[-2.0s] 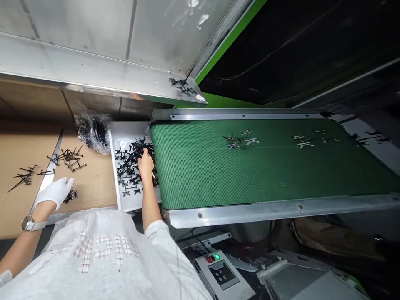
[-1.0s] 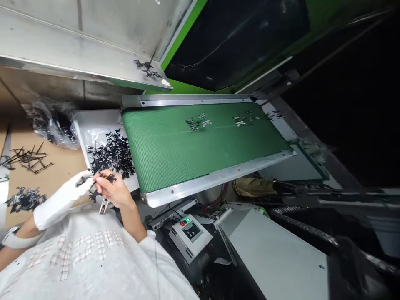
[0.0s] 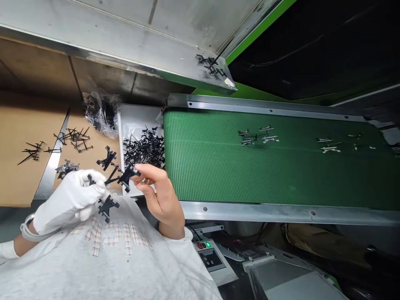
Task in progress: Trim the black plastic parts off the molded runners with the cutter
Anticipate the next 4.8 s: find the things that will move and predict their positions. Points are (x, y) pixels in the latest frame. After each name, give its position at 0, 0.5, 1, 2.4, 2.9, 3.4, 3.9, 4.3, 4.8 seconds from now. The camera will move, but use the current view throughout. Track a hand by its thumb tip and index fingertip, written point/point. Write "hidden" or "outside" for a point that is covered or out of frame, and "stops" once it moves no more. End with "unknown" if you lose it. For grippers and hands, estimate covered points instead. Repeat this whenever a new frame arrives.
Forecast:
small metal cutter: (141, 181) (142, 184) (142, 185) (144, 187) (138, 194) (135, 192) stops
right hand: (138, 187)/(132, 166) (136, 188)/(131, 173) (136, 193)/(133, 174) (139, 192)/(135, 177) (131, 200)/(130, 182) (124, 199)/(125, 183) (127, 198)/(129, 183) (124, 200)/(126, 183) (124, 200)/(127, 185)

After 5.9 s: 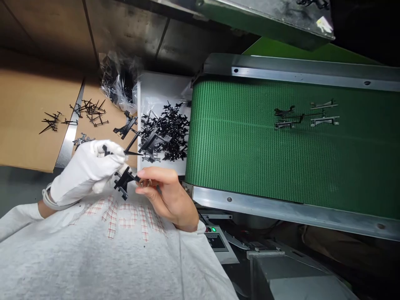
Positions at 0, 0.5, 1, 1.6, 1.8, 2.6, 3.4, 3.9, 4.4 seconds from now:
black molded runner with parts: (128, 150) (128, 152) (126, 142) (127, 139) (129, 136) (123, 163) (118, 168) (118, 170) (115, 169)
small metal cutter: (144, 182) (153, 167) (137, 187) (150, 175) (156, 157) hidden (156, 161) (153, 161) (157, 161)
left hand: (125, 157)/(116, 159) (124, 157)/(119, 159) (134, 151)/(119, 149) (133, 149)/(118, 151) unknown
right hand: (135, 190)/(134, 174) (141, 179)/(144, 163) (128, 197)/(125, 178) (133, 178)/(136, 160) (136, 156)/(140, 141) (133, 169)/(135, 180) (154, 164)/(142, 144) (150, 165)/(136, 148) (156, 162)/(144, 144)

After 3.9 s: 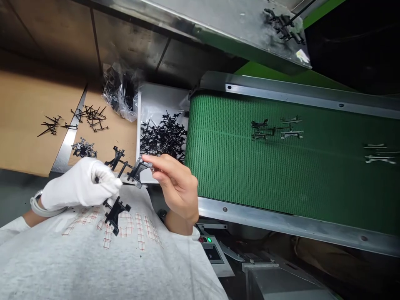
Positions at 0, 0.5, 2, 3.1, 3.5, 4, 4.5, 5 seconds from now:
black molded runner with parts: (119, 178) (116, 177) (112, 185) (113, 173) (117, 174) (116, 174) (116, 177) (115, 173)
small metal cutter: (154, 170) (158, 170) (154, 165) (151, 182) (142, 183) (144, 184) (142, 182) (142, 181)
left hand: (119, 180)/(97, 194) (115, 182)/(96, 199) (112, 189)/(91, 203) (112, 179)/(92, 197) (115, 176)/(95, 196) (113, 178)/(103, 199) (116, 179)/(94, 198) (117, 176)/(98, 197)
right hand: (151, 173)/(139, 157) (157, 171)/(147, 153) (154, 171)/(145, 162) (145, 188)/(139, 175) (140, 191)/(133, 172) (140, 191)/(134, 171) (142, 187)/(134, 171) (138, 189)/(129, 169)

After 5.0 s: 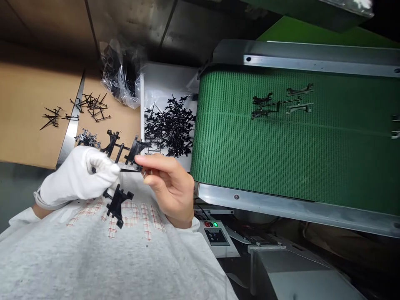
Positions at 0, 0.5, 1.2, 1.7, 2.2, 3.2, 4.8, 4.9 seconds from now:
black molded runner with parts: (117, 164) (119, 163) (118, 163) (117, 159) (118, 162) (117, 146) (127, 141) (128, 135)
small metal cutter: (146, 172) (152, 173) (153, 167) (143, 185) (145, 171) (144, 186) (137, 150) (141, 158)
left hand: (120, 168)/(101, 189) (117, 167)/(114, 189) (120, 166)/(111, 189) (113, 159)/(105, 181) (115, 165)/(106, 183) (121, 143)/(101, 162) (127, 126)/(135, 132) (130, 121)/(139, 127)
right hand: (143, 181)/(131, 159) (147, 179)/(133, 159) (149, 176)/(140, 156) (139, 196)/(130, 178) (141, 184)/(132, 172) (136, 196)/(133, 176) (128, 146)/(128, 148) (133, 141)/(132, 143)

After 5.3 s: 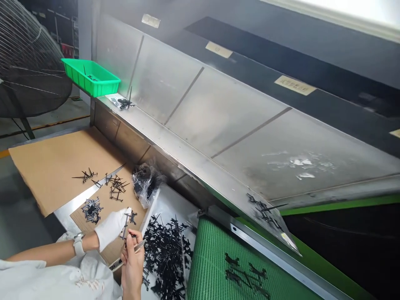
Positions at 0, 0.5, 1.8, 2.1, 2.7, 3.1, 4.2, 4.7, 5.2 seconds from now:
small metal cutter: (127, 255) (129, 262) (114, 223) (110, 229) (136, 222) (143, 257) (143, 272) (143, 274) (141, 266)
black plastic part: hidden hidden hidden (111, 174) (119, 227) (128, 260) (128, 268) (128, 272) (126, 271)
right hand: (130, 233)/(126, 233) (140, 235)/(137, 239) (108, 218)/(112, 217) (105, 223)/(110, 223) (135, 229)/(130, 215) (138, 260)/(141, 227) (136, 275)/(142, 241) (133, 274)/(141, 237) (133, 270)/(137, 242)

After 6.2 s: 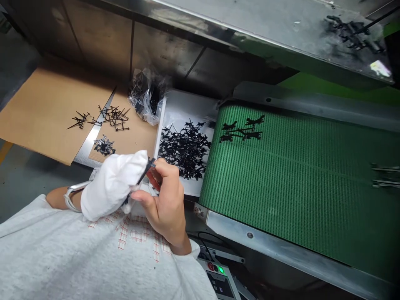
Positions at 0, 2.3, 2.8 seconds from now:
right hand: (129, 189)/(141, 169) (126, 182)/(136, 181) (145, 177)/(146, 174)

